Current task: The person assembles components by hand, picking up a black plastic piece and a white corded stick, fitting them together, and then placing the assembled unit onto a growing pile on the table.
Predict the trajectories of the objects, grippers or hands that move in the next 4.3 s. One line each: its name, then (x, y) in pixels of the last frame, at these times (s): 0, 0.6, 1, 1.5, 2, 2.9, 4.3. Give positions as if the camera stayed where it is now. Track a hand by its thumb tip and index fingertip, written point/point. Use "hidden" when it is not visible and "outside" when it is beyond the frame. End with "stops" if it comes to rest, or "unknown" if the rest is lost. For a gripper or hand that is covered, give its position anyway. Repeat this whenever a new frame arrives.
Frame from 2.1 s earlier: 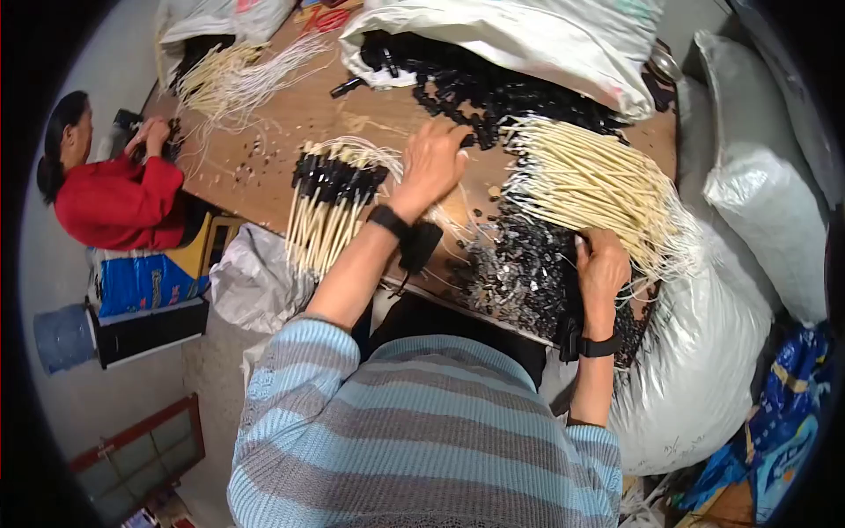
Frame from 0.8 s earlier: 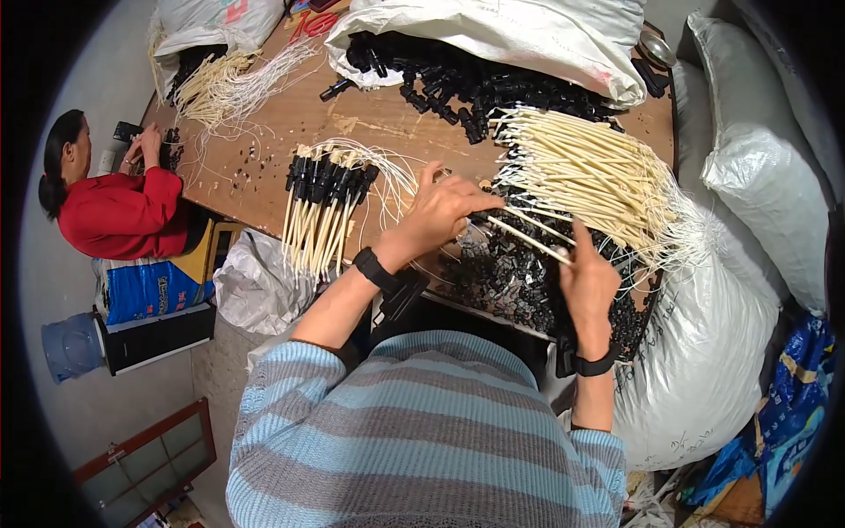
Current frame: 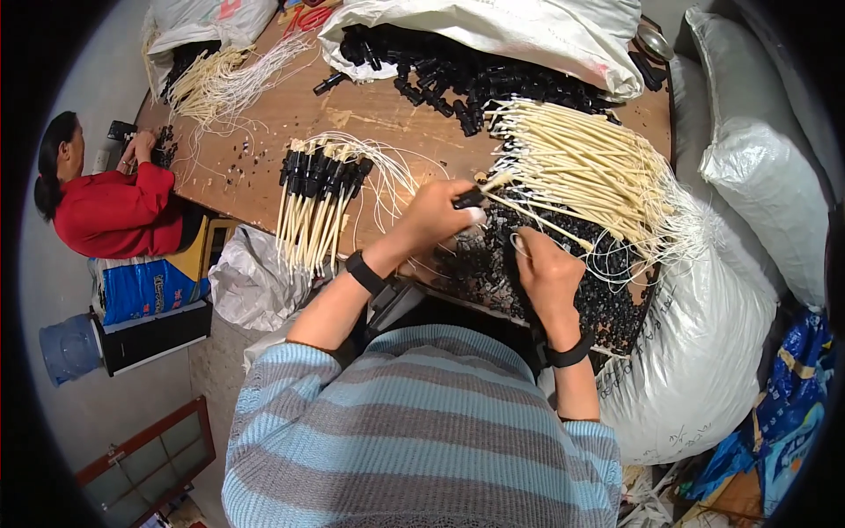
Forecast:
black plastic tube fitting: (467, 199) (486, 223) (486, 240) (489, 249) (482, 252) (492, 242) (483, 216)
cream stick with white cord: (473, 197) (443, 220) (438, 234) (457, 248) (447, 252) (466, 243) (414, 228)
left hand: (473, 216)/(479, 204) (466, 227)/(492, 212) (477, 249)/(501, 236) (471, 206)/(485, 195) (432, 195)/(454, 180) (480, 226)/(488, 215) (454, 232)/(468, 220)
right hand: (522, 244)/(522, 232) (517, 238)/(516, 228) (503, 250)/(500, 236) (507, 248)/(502, 241) (498, 247)/(495, 243) (505, 243)/(502, 239) (489, 230)/(497, 215)

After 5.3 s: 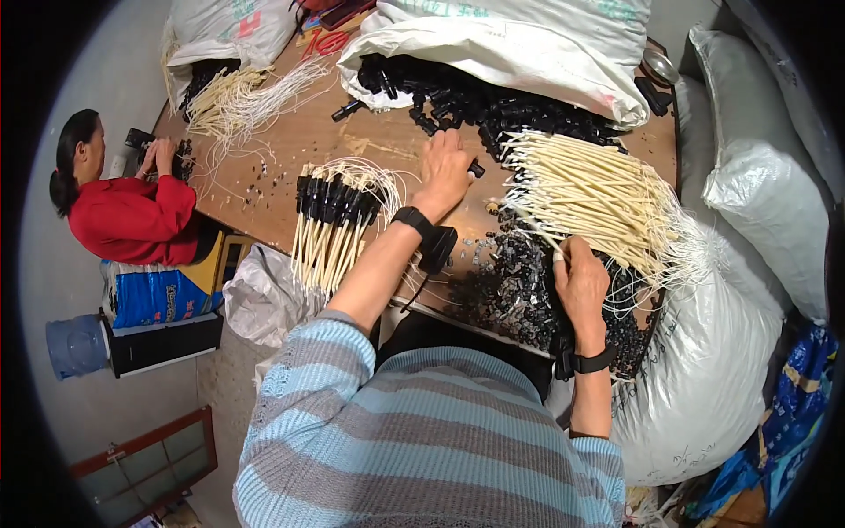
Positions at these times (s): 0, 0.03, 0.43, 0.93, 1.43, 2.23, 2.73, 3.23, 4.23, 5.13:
black plastic tube fitting: (474, 168) (477, 170) (483, 211) (478, 218) (474, 225) (491, 247) hidden hidden (517, 263) (509, 257)
cream stick with white cord: (543, 234) (546, 232) (525, 240) (537, 258) (478, 225) (459, 247) (457, 258) (459, 266) (483, 258) (486, 258)
left hand: (468, 160)/(476, 144) (471, 164)/(478, 147) (477, 220)/(493, 201) (495, 240)/(525, 235) (480, 239)/(479, 236) (476, 251)/(498, 236) (480, 270)/(504, 258) (483, 271)/(490, 270) (452, 221)/(469, 215) (487, 249)/(499, 238)
right hand: (561, 253)/(564, 251) (561, 254)/(563, 249) (544, 266)/(542, 247) (567, 258)/(575, 239) (540, 281)/(544, 273) (522, 270)/(522, 264) (512, 270)/(510, 262) (505, 283)/(497, 267) (532, 264)/(532, 262) (524, 262)/(522, 261)

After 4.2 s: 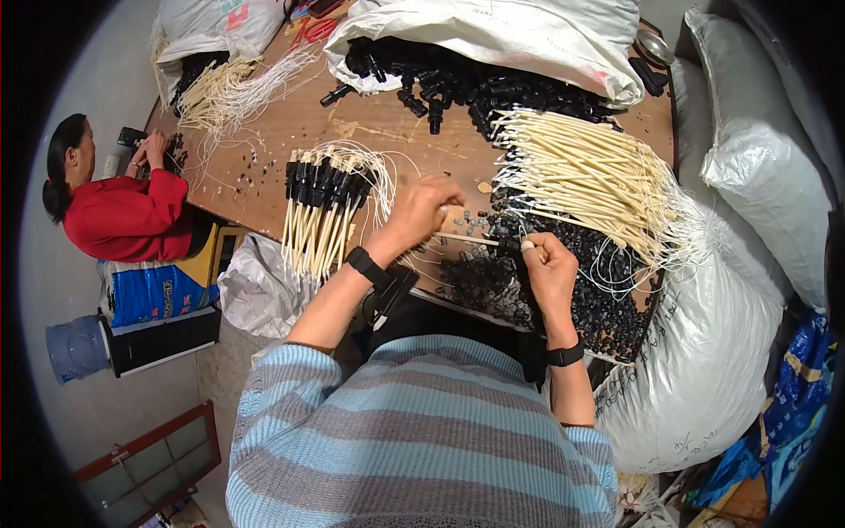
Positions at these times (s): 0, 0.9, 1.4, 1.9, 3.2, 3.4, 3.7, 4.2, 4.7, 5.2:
black plastic tube fitting: (510, 244) (502, 239) (499, 238) (496, 238) (501, 234) (501, 235) (502, 235) (511, 230) (495, 235) (479, 230)
cream stick with white cord: (475, 240) (478, 240) (476, 234) (479, 237) (469, 235) (469, 235) (474, 234) (476, 242) (475, 231) (434, 234)
left hand: (442, 203)/(459, 196) (479, 230)/(490, 219) (493, 245)/(514, 241) (487, 227)/(500, 222) (500, 232)/(511, 225) (499, 230)/(510, 221) (502, 231)/(516, 214) (493, 223)/(507, 214) (485, 238)/(506, 221) (456, 237)/(469, 220)
right hand: (525, 245)/(525, 243) (517, 243)/(515, 242) (516, 248)/(511, 240) (506, 249)/(507, 244) (512, 241)/(510, 233) (514, 237)/(511, 232) (513, 241)/(515, 232) (506, 249)/(513, 240) (524, 253)/(514, 228) (483, 238)/(496, 218)

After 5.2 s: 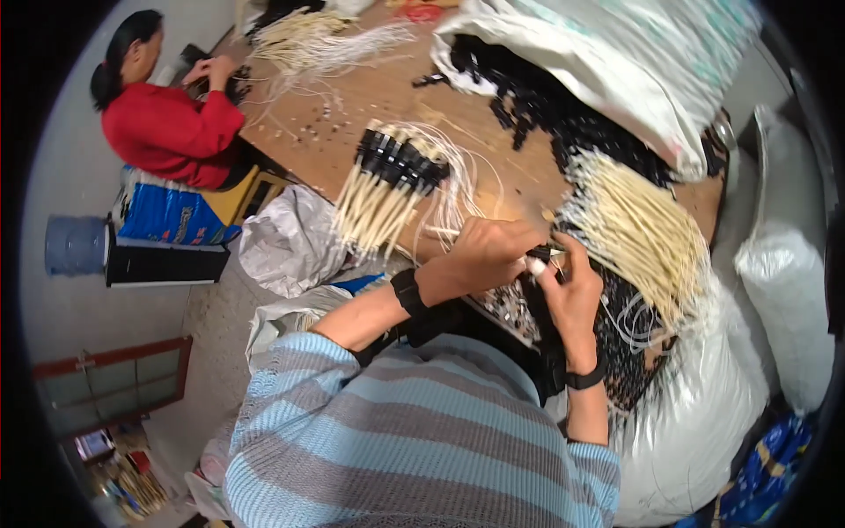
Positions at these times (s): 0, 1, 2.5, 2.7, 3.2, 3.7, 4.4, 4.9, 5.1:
black plastic tube fitting: hidden hidden (539, 221) (538, 230) (543, 253) (538, 268) (531, 287) (536, 273) (538, 267)
cream stick with white cord: hidden hidden (540, 221) (540, 229) (514, 241) (516, 248) (499, 283) (519, 272) (519, 268)
left hand: (515, 252)/(533, 241) (529, 151)/(540, 140) (534, 231)/(538, 228) (538, 244)/(543, 236) (524, 249)/(550, 241) (533, 255)/(548, 250) (500, 228)/(521, 225) (550, 281)/(563, 278) (548, 266)/(568, 259)
right hand: (540, 261)/(557, 246) (548, 273)/(552, 267) (553, 276)/(559, 260) (551, 270)/(559, 256) (558, 265)/(558, 259) (551, 267)/(553, 258) (548, 284)/(548, 282) (554, 272)/(551, 272) (555, 269)/(554, 269)

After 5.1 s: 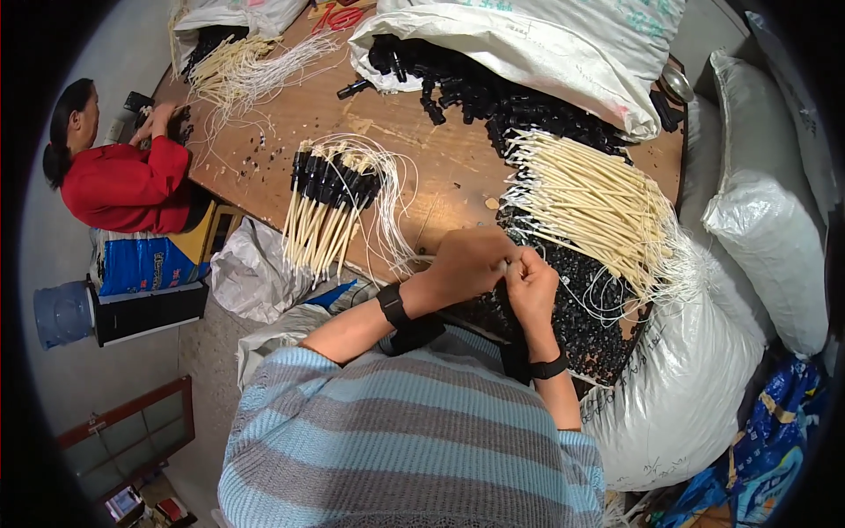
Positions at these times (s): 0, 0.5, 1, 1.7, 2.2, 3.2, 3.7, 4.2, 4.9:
black plastic tube fitting: (488, 260) (490, 244) (488, 252) (466, 239) hidden hidden hidden hidden hidden
cream stick with white cord: (469, 264) (467, 256) (460, 254) (410, 238) hidden hidden hidden hidden hidden
bundle of assembled sticks with black fittings: (326, 205) (326, 205) (326, 205) (326, 205) (334, 201) (291, 188) stops
handful of black plastic fittings: hidden hidden hidden hidden hidden hidden (437, 87) (457, 167) (453, 153)
left hand: (497, 258)/(515, 248) (485, 238)/(496, 227) (480, 261)/(497, 246) (442, 241)/(448, 234) (314, 182)/(300, 150) (386, 230)/(402, 208) (461, 90)/(453, 69) (454, 177)/(483, 156) (450, 214)/(469, 202)
right hand: (507, 257)/(506, 257) (509, 266)/(512, 254) (518, 280)/(507, 257) (464, 247)/(476, 242) (397, 230)/(411, 195) (430, 247)/(427, 238) (495, 278)/(502, 270) (535, 277)/(540, 268) (580, 259)/(586, 256)

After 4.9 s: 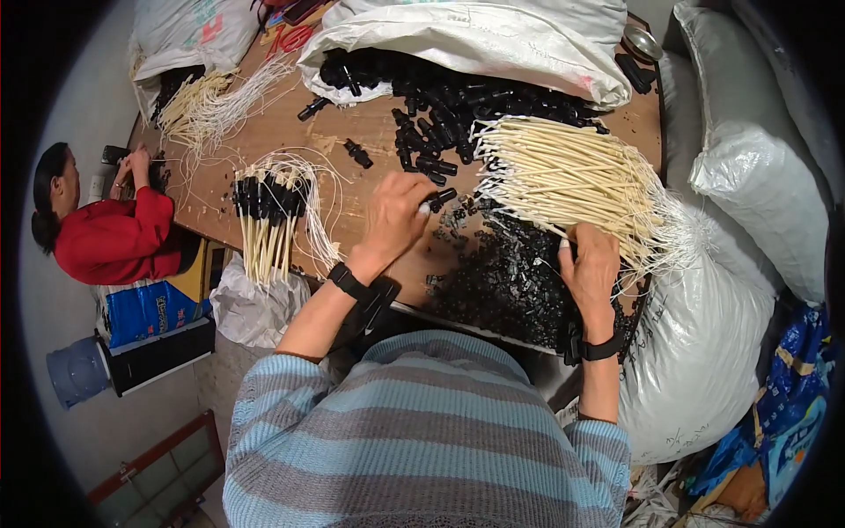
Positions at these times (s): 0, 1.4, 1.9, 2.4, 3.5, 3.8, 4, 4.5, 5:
black plastic tube fitting: (441, 199) hidden (462, 227) (470, 242) (475, 268) (481, 255) (481, 253) (480, 246) (468, 252)
cream stick with white cord: hidden (509, 258) (458, 230) (443, 242) (447, 268) (457, 256) (459, 254) (459, 252) (439, 253)
left hand: (427, 217)/(443, 203) (476, 242)/(488, 242) (468, 243)/(477, 230) (449, 250)/(474, 226) (425, 228)/(435, 217) (458, 243)/(467, 230) (489, 262)/(507, 255) (468, 242)/(478, 231) (465, 259)/(477, 243)
right hand: (567, 241)/(572, 237) (527, 257)/(533, 230) (481, 263)/(482, 250) (491, 253)/(489, 245) (492, 264)/(491, 261) (493, 255)/(492, 256) (496, 254)/(488, 246) (490, 252)/(491, 243) (501, 267)/(487, 248)

